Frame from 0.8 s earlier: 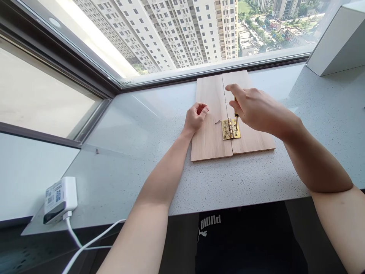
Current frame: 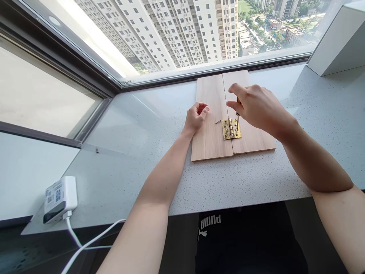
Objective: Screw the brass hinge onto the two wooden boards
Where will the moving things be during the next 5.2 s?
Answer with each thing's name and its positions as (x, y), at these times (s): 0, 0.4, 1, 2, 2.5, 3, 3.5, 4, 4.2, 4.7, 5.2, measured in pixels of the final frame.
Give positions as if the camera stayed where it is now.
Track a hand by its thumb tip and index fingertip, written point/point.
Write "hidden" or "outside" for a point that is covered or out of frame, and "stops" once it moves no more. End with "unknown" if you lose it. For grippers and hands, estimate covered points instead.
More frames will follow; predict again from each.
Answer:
right hand: (232, 103)/(229, 97) (231, 108)/(226, 101) (227, 108)/(226, 103) (232, 103)/(232, 104) (229, 103)/(234, 107) (230, 102)/(233, 103) (231, 101)/(238, 108) (233, 105)/(224, 103) (228, 108)/(229, 107) (227, 106)/(222, 108) (227, 99)/(226, 106)

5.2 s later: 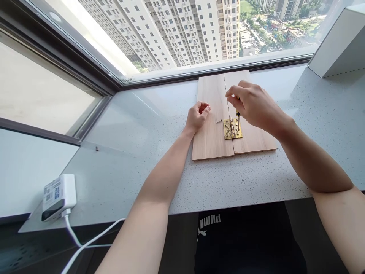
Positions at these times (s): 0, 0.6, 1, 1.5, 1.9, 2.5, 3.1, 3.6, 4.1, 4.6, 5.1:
right hand: (229, 99)/(227, 105) (228, 102)/(236, 105) (232, 103)/(232, 109) (230, 98)/(235, 104) (224, 119)/(222, 116) (222, 111)/(236, 105) (224, 116)/(238, 108) (224, 117)/(230, 113) (221, 117)/(241, 104) (227, 121)/(229, 117) (223, 120)/(232, 114)

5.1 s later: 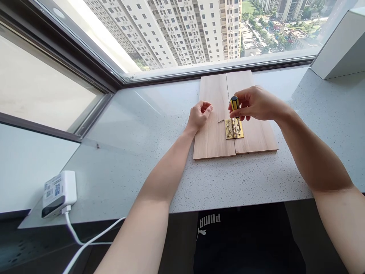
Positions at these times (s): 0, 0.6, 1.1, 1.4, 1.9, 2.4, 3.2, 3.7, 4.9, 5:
right hand: (225, 120)/(235, 114) (229, 116)/(238, 110) (230, 110)/(237, 101) (229, 115)/(233, 109) (228, 113)/(241, 108) (228, 104)/(245, 105) (230, 107)/(239, 108) (232, 105)/(241, 107) (236, 111)/(246, 108) (237, 109)/(248, 106)

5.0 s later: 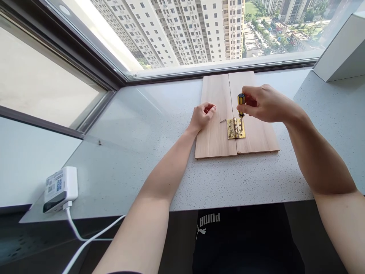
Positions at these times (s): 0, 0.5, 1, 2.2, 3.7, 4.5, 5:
yellow and black screwdriver: (241, 110) (242, 107) (244, 108) (258, 89) (269, 112) (270, 113) (272, 114)
left hand: (215, 108)/(216, 110) (224, 122)/(227, 121) (224, 121)/(225, 124) (238, 134)/(239, 135) (239, 131)/(243, 125) (240, 133)/(242, 127) (240, 135)/(243, 129)
right hand: (239, 109)/(251, 106) (238, 105)/(239, 103) (227, 108)/(247, 106) (243, 78)/(266, 85) (267, 115)/(268, 110) (269, 115)/(272, 113) (270, 116)/(275, 115)

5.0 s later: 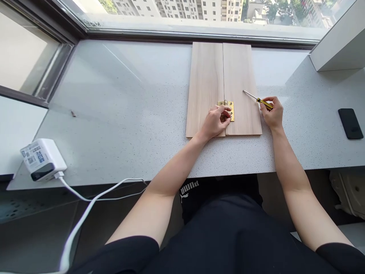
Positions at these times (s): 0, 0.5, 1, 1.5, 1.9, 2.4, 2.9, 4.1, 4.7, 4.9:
yellow and black screwdriver: (260, 100) (257, 103) (247, 106) (247, 106) (245, 106) (244, 108) (240, 102) (234, 101) stops
left hand: (228, 119)/(232, 113) (229, 119)/(234, 111) (231, 119)/(236, 107) (231, 118)/(236, 108) (232, 118)/(236, 107) (232, 118)/(237, 108) (232, 117)/(237, 108) (224, 112)/(230, 103) (221, 111)/(225, 103) (217, 108)/(221, 101)
right hand: (258, 103)/(263, 102) (261, 104)/(267, 92) (248, 107)/(246, 97) (250, 107)/(245, 96) (250, 107)/(240, 97) (250, 108)/(240, 106) (235, 99)/(242, 98) (235, 100)/(225, 92) (235, 102)/(227, 98) (231, 102)/(232, 99)

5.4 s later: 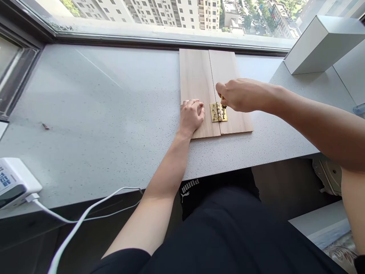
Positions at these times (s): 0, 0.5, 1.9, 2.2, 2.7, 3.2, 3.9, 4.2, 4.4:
right hand: (218, 104)/(219, 99) (219, 102)/(217, 97) (217, 106)/(230, 105) (224, 103)/(220, 100) (220, 103)/(224, 101) (221, 102)/(223, 99) (227, 102)/(225, 99) (221, 106)/(234, 105) (225, 102)/(226, 98)

